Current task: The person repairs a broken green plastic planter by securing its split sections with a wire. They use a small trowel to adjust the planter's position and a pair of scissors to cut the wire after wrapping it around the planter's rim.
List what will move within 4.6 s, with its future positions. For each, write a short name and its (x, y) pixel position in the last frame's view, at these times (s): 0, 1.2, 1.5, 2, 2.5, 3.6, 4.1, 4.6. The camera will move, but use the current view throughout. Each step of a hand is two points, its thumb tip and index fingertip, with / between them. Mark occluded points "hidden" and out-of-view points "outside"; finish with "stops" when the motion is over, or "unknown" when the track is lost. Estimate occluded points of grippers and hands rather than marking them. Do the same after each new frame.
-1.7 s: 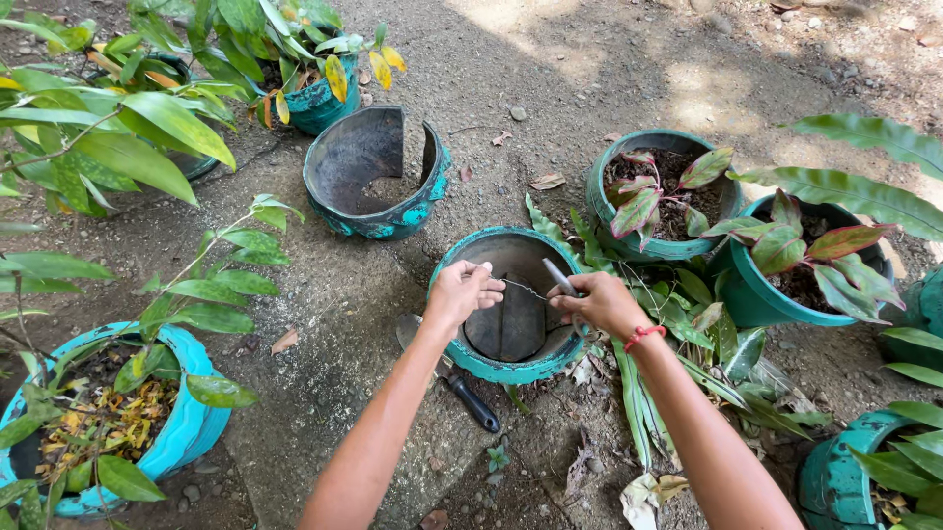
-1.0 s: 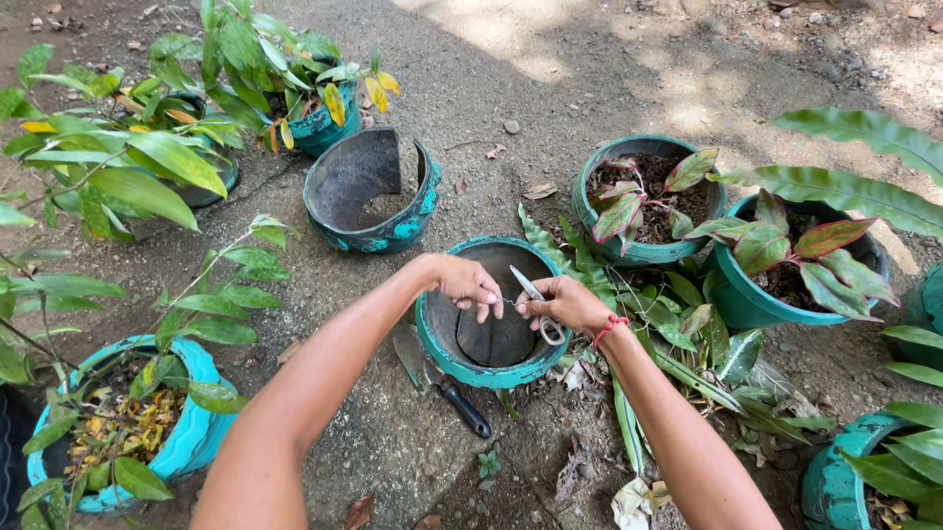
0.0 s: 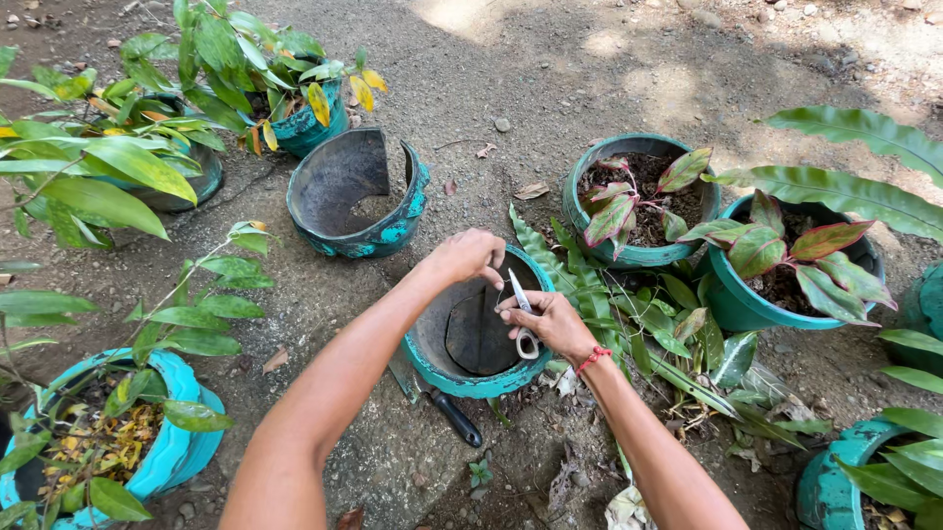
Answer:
left hand: (497, 288)/(491, 266) (515, 276)/(515, 268) (520, 299)/(526, 291) (502, 304)/(509, 305) (494, 325)/(493, 312) (487, 315)/(492, 323) (486, 303)/(486, 305) (481, 310)/(483, 311)
right hand: (509, 314)/(502, 311) (512, 302)/(509, 300) (516, 295)/(510, 295) (509, 300)/(507, 299) (504, 304)/(502, 304) (512, 316)/(505, 312) (505, 315)/(507, 321) (505, 320)/(504, 321)

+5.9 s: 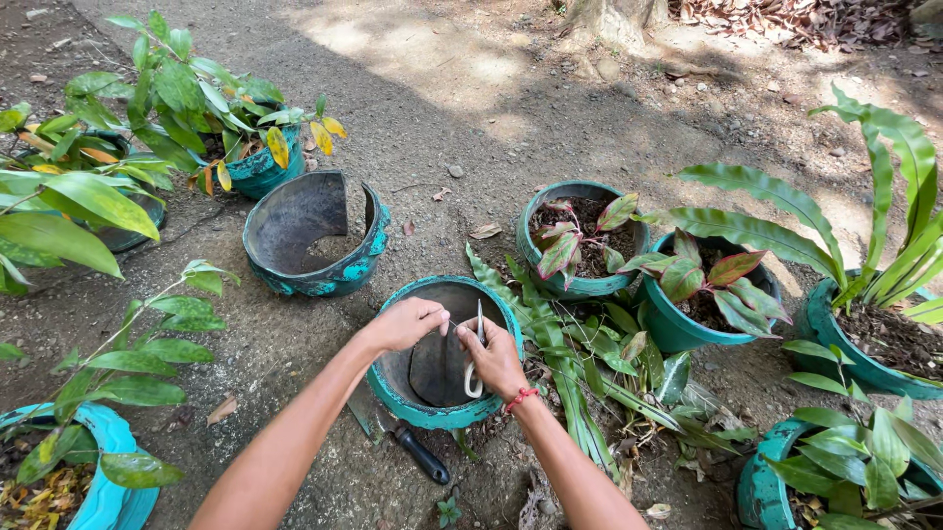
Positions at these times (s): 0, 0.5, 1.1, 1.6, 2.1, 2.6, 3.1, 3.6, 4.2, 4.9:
white-handled scissors: (477, 349) (474, 354) (482, 345) (485, 344) (480, 350) (478, 349) (494, 349) (481, 350) (502, 351) (497, 354)
left hand: (446, 317)/(439, 334) (436, 329)/(440, 343) (435, 326)/(447, 326) (435, 342)/(452, 327) (445, 344)/(448, 353) (448, 338)/(437, 358) (449, 337)/(436, 334) (446, 308)/(440, 304) (431, 320)/(423, 317) (422, 344)/(421, 342)

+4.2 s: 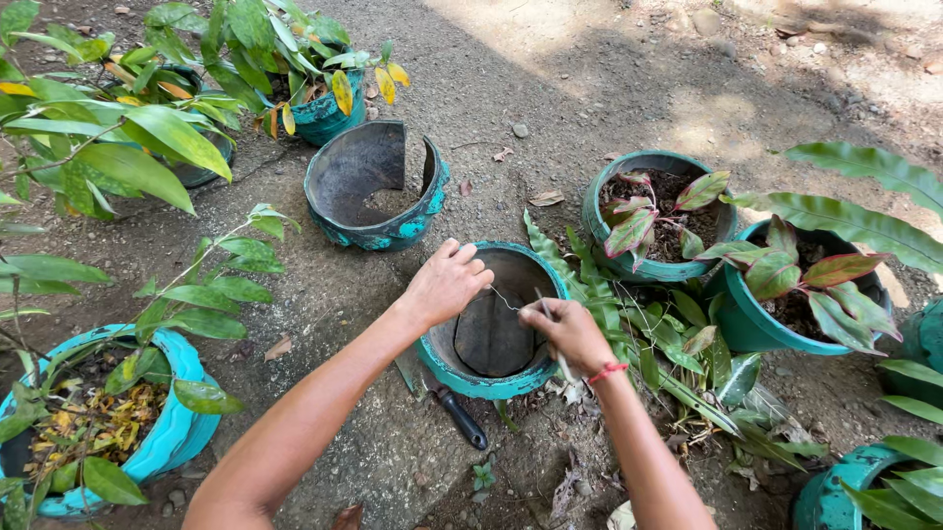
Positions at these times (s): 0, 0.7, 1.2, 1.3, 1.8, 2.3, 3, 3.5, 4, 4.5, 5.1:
white-handled scissors: (554, 330) (548, 333) (539, 333) (539, 334) (525, 339) (492, 340) (500, 340) (489, 339) (472, 339) stops
thin metal wire: (504, 300) (500, 315) (493, 312) (491, 315) (479, 321) (454, 309) (456, 306) (455, 304) (451, 302) (448, 299) (444, 308)
left hand: (485, 289)/(477, 286) (474, 313)/(473, 310) (474, 307)/(476, 316) (466, 313)/(472, 316) (448, 317)/(453, 315) (438, 309)/(441, 303) (433, 305)/(438, 303) (436, 302)/(439, 301) (434, 300)/(437, 299) (428, 304)/(434, 303) (418, 290)/(435, 281)
right hand: (529, 313)/(526, 318) (520, 318)/(522, 324) (512, 320)/(512, 322) (510, 322)/(511, 323) (498, 329)/(498, 325) (462, 317)/(465, 319) (476, 312)/(474, 318) (465, 313)/(465, 320) (453, 306)/(455, 315) (457, 303)/(457, 311) (452, 311)/(455, 318)

